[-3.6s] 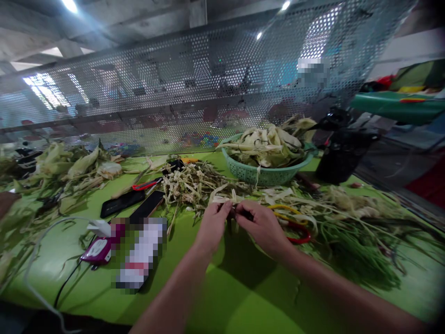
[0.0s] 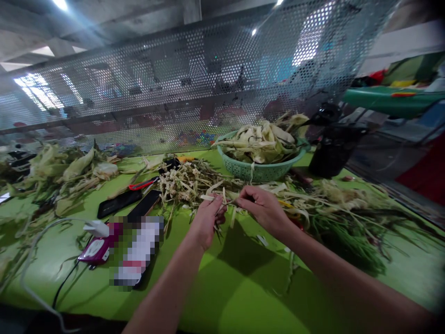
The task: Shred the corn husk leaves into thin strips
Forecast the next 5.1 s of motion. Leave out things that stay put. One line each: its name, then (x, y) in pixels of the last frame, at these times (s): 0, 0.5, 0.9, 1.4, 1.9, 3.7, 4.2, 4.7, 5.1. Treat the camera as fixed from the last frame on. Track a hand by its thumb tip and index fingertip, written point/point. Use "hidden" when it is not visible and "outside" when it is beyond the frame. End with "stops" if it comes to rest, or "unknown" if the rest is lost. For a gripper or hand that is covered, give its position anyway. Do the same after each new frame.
narrow split corn husk strip: (224, 200) (226, 201) (231, 206) (223, 199) (221, 198) hidden (219, 197) (211, 191) (226, 198)
left hand: (226, 195)/(220, 202) (232, 199)/(229, 208) (239, 206)/(237, 213) (225, 195)/(230, 197) (223, 194)/(227, 200) unknown
right hand: (238, 199)/(243, 206) (234, 197)/(233, 200) (237, 196)/(239, 200) (231, 201)/(237, 209) (231, 207)/(236, 216) unknown

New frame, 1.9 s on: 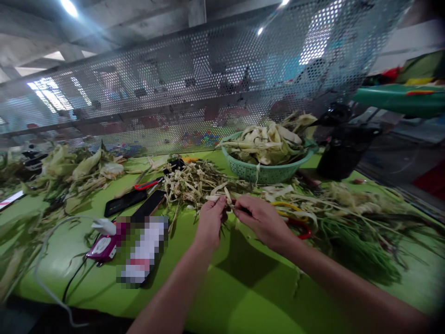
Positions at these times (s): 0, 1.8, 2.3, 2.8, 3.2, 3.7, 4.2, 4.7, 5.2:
narrow split corn husk strip: (226, 199) hidden (223, 198) (215, 192) (231, 199) (237, 199) (235, 200) (232, 200) (238, 204)

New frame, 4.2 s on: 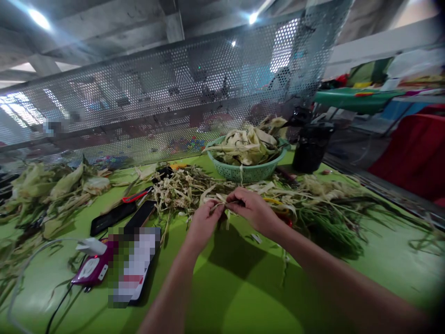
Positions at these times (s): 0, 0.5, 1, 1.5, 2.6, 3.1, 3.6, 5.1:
narrow split corn husk strip: (222, 201) (219, 202) (225, 205) (228, 208) (223, 204) (221, 204) (218, 201) (217, 200)
left hand: (225, 205)/(227, 211) (222, 206)/(224, 212) (226, 207)/(231, 206) (233, 213)/(238, 213) (225, 204)/(226, 201) (221, 204)/(223, 204) (216, 200)/(217, 198) (218, 201)/(217, 198)
right hand: (228, 202)/(228, 206) (225, 205)/(222, 205) (228, 201)/(224, 199) (229, 202)/(228, 203) (232, 193)/(230, 187) (230, 198)/(231, 200) (234, 194)/(232, 189) (230, 197)/(228, 188)

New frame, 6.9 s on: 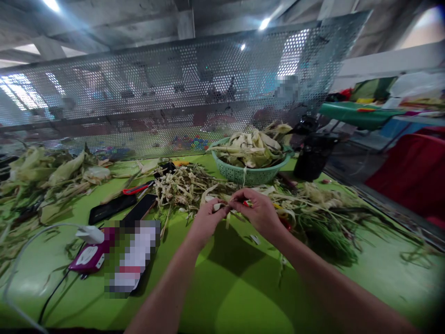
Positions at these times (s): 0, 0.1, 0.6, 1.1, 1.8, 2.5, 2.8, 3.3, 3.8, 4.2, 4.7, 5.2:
narrow split corn husk strip: (225, 206) (225, 206) (223, 197) (229, 205) (238, 211) (225, 212) (221, 209) (211, 208) (200, 206) (200, 197) (204, 197) (213, 198)
left hand: (233, 207)/(232, 208) (233, 207)/(233, 209) (219, 197)/(218, 196) (236, 212)/(233, 212) (236, 215)/(233, 209) (230, 210)/(228, 196) (225, 207)/(227, 207) (213, 197)/(210, 197) (206, 194)/(204, 196) (206, 195)/(204, 197) (207, 194)/(206, 198) (210, 197)/(208, 199)
right hand: (231, 202)/(232, 203) (231, 202)/(233, 203) (235, 196)/(238, 196) (237, 195)/(240, 196) (235, 199)/(238, 199) (228, 199)/(230, 199) (224, 202)/(227, 202) (221, 203)/(221, 204) (215, 206)/(217, 206) (209, 204)/(210, 204) (213, 208)/(214, 207) (212, 208)/(211, 210)

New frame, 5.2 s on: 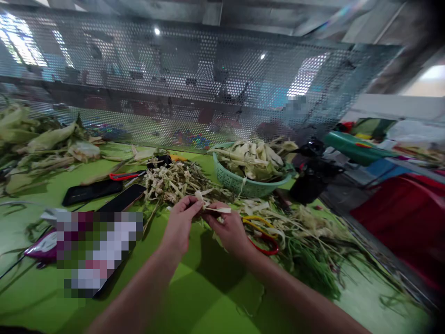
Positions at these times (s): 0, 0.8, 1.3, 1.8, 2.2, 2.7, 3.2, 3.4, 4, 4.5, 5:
narrow split corn husk strip: (209, 207) (214, 208) (226, 259) stops
wide pale corn husk leaf: hidden (199, 196) (199, 196) (198, 197) (220, 178) (206, 186) (188, 193) (203, 192) (213, 211) (201, 200) (210, 204)
left hand: (204, 202)/(201, 203) (214, 212)/(218, 216) (229, 253)/(230, 260) (228, 248)/(225, 251) (217, 217)/(219, 214) (204, 201)/(203, 203) (194, 195)/(190, 196) (207, 204)/(206, 198) (203, 198)/(199, 188) (193, 194)/(195, 196) (196, 202)/(198, 192)
right hand: (204, 214)/(201, 216) (216, 205)/(217, 207) (222, 197)/(222, 199) (208, 202)/(202, 200) (225, 176)/(225, 172) (214, 182)/(213, 181) (208, 209)/(211, 210) (207, 200)/(211, 206) (209, 203)/(203, 187) (210, 202)/(206, 201) (225, 195)/(217, 194)

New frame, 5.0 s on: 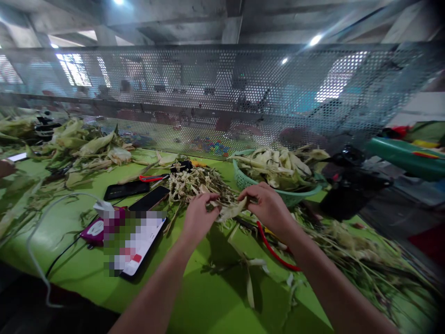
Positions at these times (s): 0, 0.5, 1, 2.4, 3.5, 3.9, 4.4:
wide pale corn husk leaf: (232, 210) (228, 205) (219, 199) (228, 201) (213, 185) (206, 193) (207, 193)
left hand: (218, 206)/(220, 197) (226, 207)/(229, 209) (222, 198)/(217, 193) (229, 208)/(230, 195) (229, 205)/(233, 211) (219, 198)/(218, 203) (222, 199)/(220, 204)
right hand: (247, 201)/(239, 201) (238, 197)/(234, 194) (226, 207)/(226, 208) (234, 198)/(232, 196) (229, 199)/(230, 190) (223, 209)/(218, 204) (221, 208)/(220, 208)

